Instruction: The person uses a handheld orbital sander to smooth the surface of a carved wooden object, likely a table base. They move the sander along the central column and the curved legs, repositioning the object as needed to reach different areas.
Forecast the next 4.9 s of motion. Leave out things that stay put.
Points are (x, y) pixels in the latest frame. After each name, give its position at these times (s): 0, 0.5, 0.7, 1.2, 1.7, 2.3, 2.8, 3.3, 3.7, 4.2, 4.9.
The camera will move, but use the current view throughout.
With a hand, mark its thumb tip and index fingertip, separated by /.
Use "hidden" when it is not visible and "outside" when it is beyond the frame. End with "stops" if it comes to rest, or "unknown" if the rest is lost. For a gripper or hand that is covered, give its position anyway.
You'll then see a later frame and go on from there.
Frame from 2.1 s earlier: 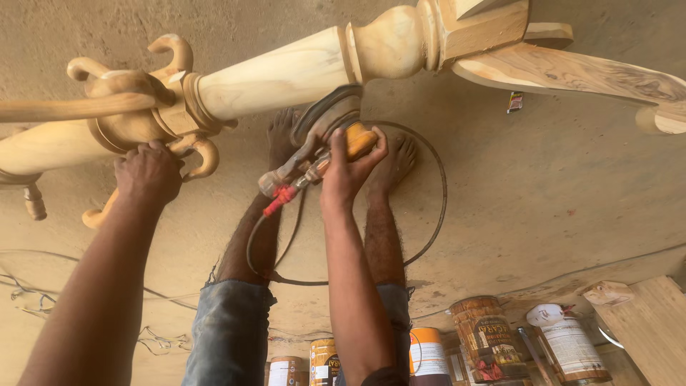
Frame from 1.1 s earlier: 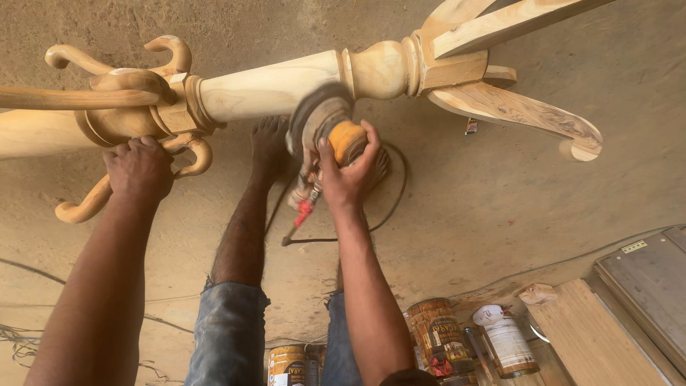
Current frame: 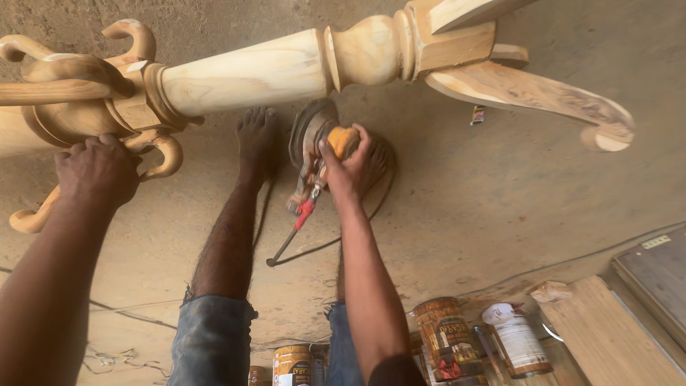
orange orbital sander: (326, 142) (371, 161) (378, 126) (356, 56) (353, 68) (362, 68) outside (303, 17) (365, 171) (362, 137) (370, 96)
carved wooden stand with curved legs: (241, 78) (244, 76) (247, 75) (243, 87) (234, 94) (232, 94) (232, 97) (214, 103) (226, 95) (211, 96) (238, 96)
left hand: (141, 157)/(106, 149) (143, 153)/(108, 146) (147, 152)/(110, 148) (143, 159)/(112, 150) (140, 161)/(108, 154) (137, 164)/(107, 157) (139, 167)/(108, 159) (134, 168)/(105, 158) (132, 170)/(103, 161) (124, 173)/(93, 162) (137, 169)/(112, 160)
right hand: (320, 137)/(354, 118) (360, 177)/(402, 149) (366, 140)/(416, 109) (334, 77)/(389, 26) (331, 97)/(388, 40) (338, 99)/(391, 52) (333, 29)/outside (286, 41)/outside (362, 178)/(392, 166) (377, 137)/(388, 136) (357, 96)/(415, 88)

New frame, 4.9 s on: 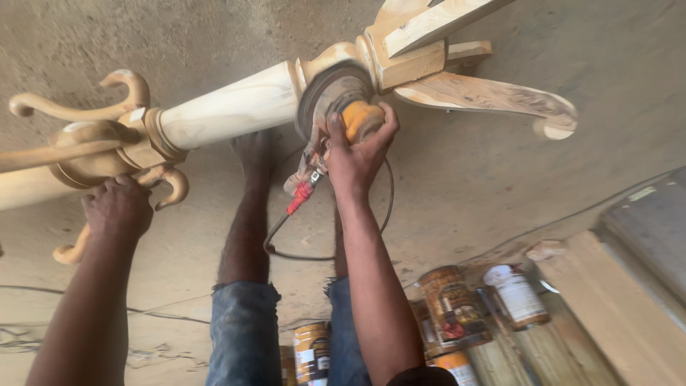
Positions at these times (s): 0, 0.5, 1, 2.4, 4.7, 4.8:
orange orbital sander: (345, 113) (332, 14) (350, 7) (466, 88) (433, 103) (417, 112)
carved wooden stand with curved legs: (228, 110) (245, 101) (246, 88) (226, 104) hidden (234, 100)
left hand: (149, 192)/(126, 186) (163, 186)/(145, 176) (161, 181)/(144, 173) (262, 120)/(259, 109) unknown
right hand: (334, 115)/(385, 101) (332, 0)/outside outside (447, 102)/(510, 54) (427, 112)/(476, 62) (407, 126)/(452, 77)

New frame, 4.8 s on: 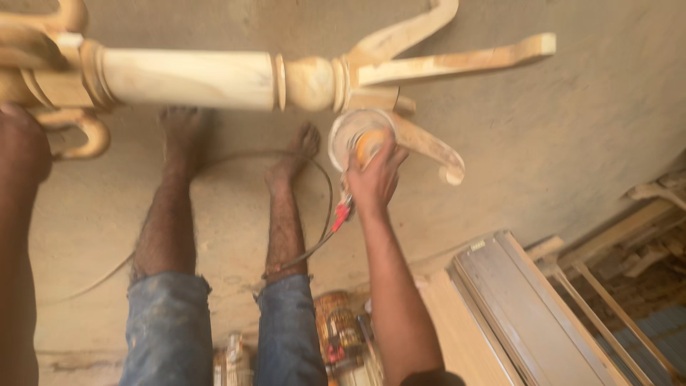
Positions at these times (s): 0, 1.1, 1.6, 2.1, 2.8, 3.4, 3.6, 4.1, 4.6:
orange orbital sander: (363, 143) (384, 110) (309, 171) (400, 131) (354, 165) (384, 124) (367, 126) (351, 124) (378, 182)
carved wooden stand with curved legs: (188, 78) (167, 81) (196, 82) stops
left hand: (58, 134)/(8, 106) (32, 156)/outside (158, 172)/(135, 139) (449, 178)/(402, 132) (392, 238)/(353, 177) (427, 170)/(397, 121) (410, 170)/(377, 122) (391, 165)/(358, 118) (431, 239)/(383, 176)
right hand: (352, 152)/(394, 124) (366, 111)/(409, 123) (288, 186)/(336, 166) (403, 132)/(428, 112) (360, 177)/(381, 155) (381, 133)/(416, 111) (370, 133)/(399, 110) (375, 140)/(361, 109) (381, 199)/(408, 171)

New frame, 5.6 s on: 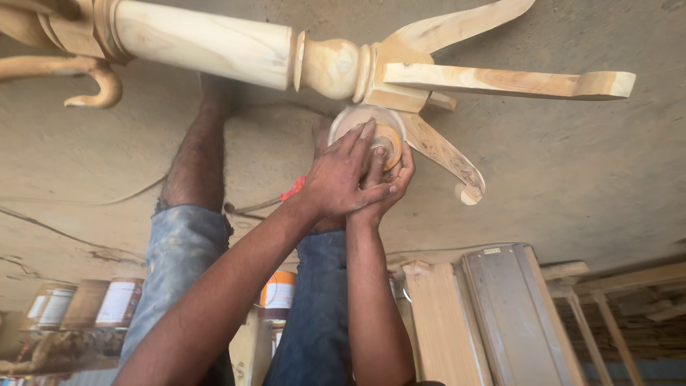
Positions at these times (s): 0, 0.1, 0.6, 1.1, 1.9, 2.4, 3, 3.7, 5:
orange orbital sander: (377, 136) (390, 136) (395, 134) (442, 140) (323, 121) (337, 129) (385, 153) (382, 138) (376, 140)
left hand: (393, 190)/(366, 122) (411, 193)/(388, 127) (415, 179)/(394, 120) (465, 177)/(445, 127) (328, 159)/(332, 121) (347, 161)/(356, 128) (375, 169)/(376, 135) (376, 158)/(377, 124) (371, 160)/(370, 126)
right hand: (381, 151)/(403, 144) (397, 155)/(420, 149) (430, 159)/(430, 145) (470, 155)/(458, 137) (338, 159)/(344, 137) (346, 164)/(351, 149) (374, 175)/(395, 166) (380, 162)/(401, 150) (375, 164)/(397, 147)

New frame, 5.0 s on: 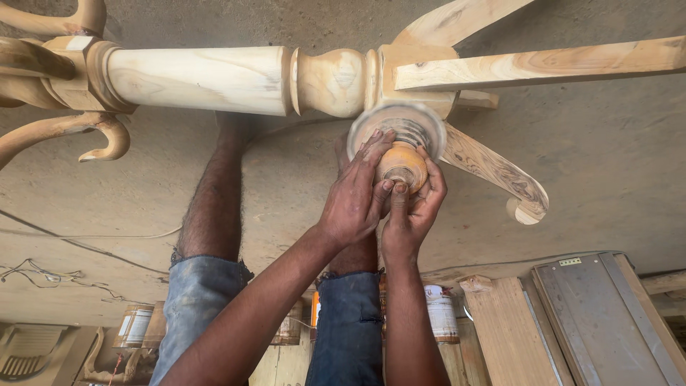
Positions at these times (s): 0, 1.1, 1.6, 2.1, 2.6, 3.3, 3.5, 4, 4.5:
orange orbital sander: (400, 151) (437, 152) (447, 145) (454, 162) (444, 163) (460, 145) (451, 155) (437, 157) (438, 144)
left hand: (394, 177)/(389, 135) (435, 176)/(433, 130) (443, 173)/(443, 134) (455, 186)/(451, 147) (448, 181)/(443, 142) (459, 170)/(458, 131) (452, 174)/(445, 135) (433, 179)/(429, 141) (435, 168)/(434, 130)
right hand: (401, 180)/(429, 157) (443, 180)/(471, 163) (455, 180)/(480, 163) (462, 195)/(486, 178) (453, 187)/(479, 170) (469, 181)/(494, 164) (460, 185)/(485, 169) (441, 189)/(469, 172) (446, 178)/(473, 160)

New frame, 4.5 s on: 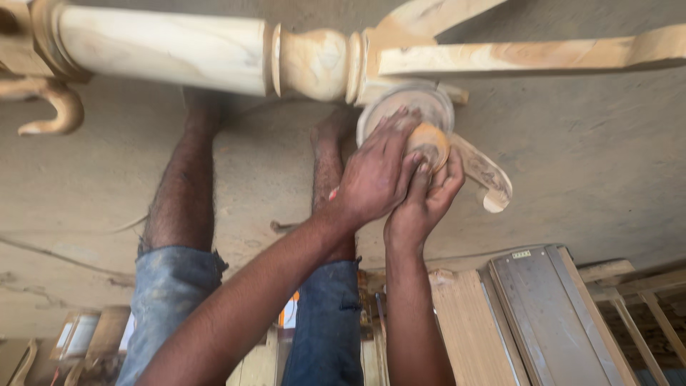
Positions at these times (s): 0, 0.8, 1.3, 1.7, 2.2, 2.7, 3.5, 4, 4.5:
orange orbital sander: (418, 133) (395, 132) (392, 127) (416, 143) (416, 137) (433, 142) (453, 143) (402, 181) (479, 172)
left hand: (415, 156)/(415, 119) (390, 156)/(386, 121) (387, 151)/(383, 118) (412, 163)/(409, 129) (411, 159)/(408, 123) (434, 160)/(429, 127) (460, 161)/(449, 129) (411, 239)/(402, 185) (500, 272)/(493, 190)
right hand: (424, 166)/(448, 150) (399, 167)/(424, 148) (398, 164)/(423, 146) (420, 176)/(443, 160) (420, 169)/(445, 153) (438, 170)/(461, 156) (467, 173)/(486, 160) (393, 212)/(436, 187) (463, 205)/(511, 197)

